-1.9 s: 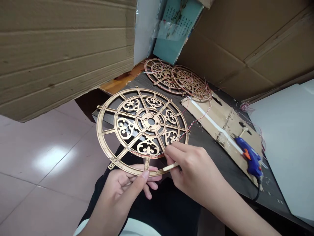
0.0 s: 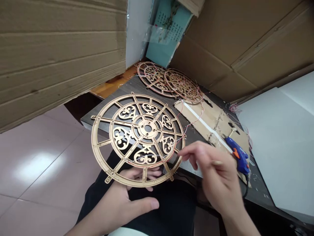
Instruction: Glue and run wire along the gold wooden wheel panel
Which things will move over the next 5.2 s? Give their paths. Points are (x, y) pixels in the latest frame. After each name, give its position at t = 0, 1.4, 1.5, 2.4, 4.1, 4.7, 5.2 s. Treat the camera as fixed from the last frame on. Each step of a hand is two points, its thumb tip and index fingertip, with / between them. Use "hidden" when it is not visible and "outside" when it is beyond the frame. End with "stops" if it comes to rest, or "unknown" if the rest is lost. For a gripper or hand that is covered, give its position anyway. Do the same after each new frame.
small wooden stick: (215, 163) (184, 154) (184, 154) (181, 153) (197, 205) (211, 191) (186, 149)
left hand: (158, 198)/(157, 174) (163, 169)/(165, 174) (162, 169)/(166, 173) (163, 170)/(165, 179) (185, 200)/(177, 202) (173, 192)/(163, 205) unknown
right hand: (196, 151)/(180, 159) (167, 147)/(174, 166) (167, 147)/(174, 166) (164, 150)/(177, 165) (192, 190)/(180, 196) (215, 174)/(195, 187) (172, 137)/(172, 155)

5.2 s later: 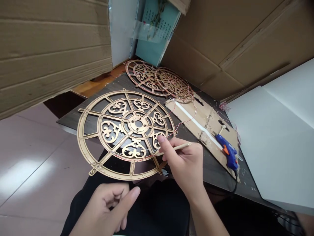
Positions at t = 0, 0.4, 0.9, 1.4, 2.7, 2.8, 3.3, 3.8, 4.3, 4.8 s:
small wooden stick: (175, 149) (169, 147) (169, 146) (169, 148) (180, 151) (182, 152) (173, 166) (174, 167) (174, 154) (173, 147)
right hand: (160, 138)/(161, 156) (155, 138)/(160, 158) (155, 138)/(159, 156) (152, 143)/(163, 160) (164, 142)/(168, 162) (167, 143)/(170, 163) (157, 166)/(151, 160) (161, 162)/(154, 165) (160, 162)/(160, 161) (162, 160)/(160, 160)

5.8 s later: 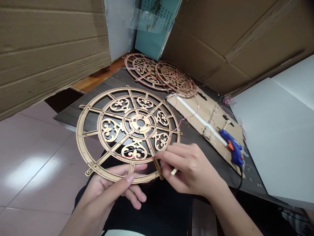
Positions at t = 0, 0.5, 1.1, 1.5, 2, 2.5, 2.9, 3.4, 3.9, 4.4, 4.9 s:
small wooden stick: (174, 171) (180, 164) (171, 145) (166, 149) (167, 142) (159, 143) (174, 140) (187, 165) (178, 193) (176, 197) (175, 197)
thin red and white wire: (179, 127) (179, 126) (180, 122) (183, 121) (189, 118) (191, 117) (180, 124) stops
right hand: (166, 167)/(161, 166) (165, 164)/(160, 165) (161, 157)/(161, 155) (160, 154)/(166, 154) (157, 156)/(159, 151) (161, 151)/(163, 151) (161, 145)/(167, 150) (161, 168)/(164, 154) (156, 175)/(157, 171) (155, 177)/(156, 177) (152, 180)/(155, 176)

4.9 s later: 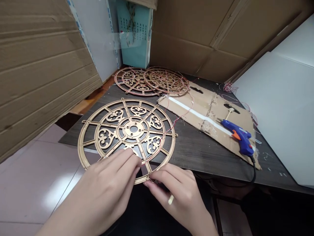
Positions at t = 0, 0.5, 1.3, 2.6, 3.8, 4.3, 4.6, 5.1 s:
gold wooden wheel panel: (132, 134) (131, 134) (130, 134) (130, 133) (131, 134) (130, 139) stops
small wooden stick: (171, 199) (167, 159) (164, 171) (166, 158) (173, 154) (169, 157) (173, 158) (162, 169)
left hand: (133, 170)/(140, 175) (144, 180)/(144, 168) (138, 174)/(144, 169) (138, 173)/(150, 162) (135, 178)/(148, 171) (130, 182)/(150, 174) (127, 186)/(148, 176) (128, 186)/(146, 177)
right hand: (148, 184)/(150, 181) (158, 163)/(149, 164) (155, 166)/(154, 166) (154, 166)/(155, 159) (163, 156)/(158, 154) (161, 157)/(162, 158) (166, 154)/(167, 159) (160, 162)/(166, 164)

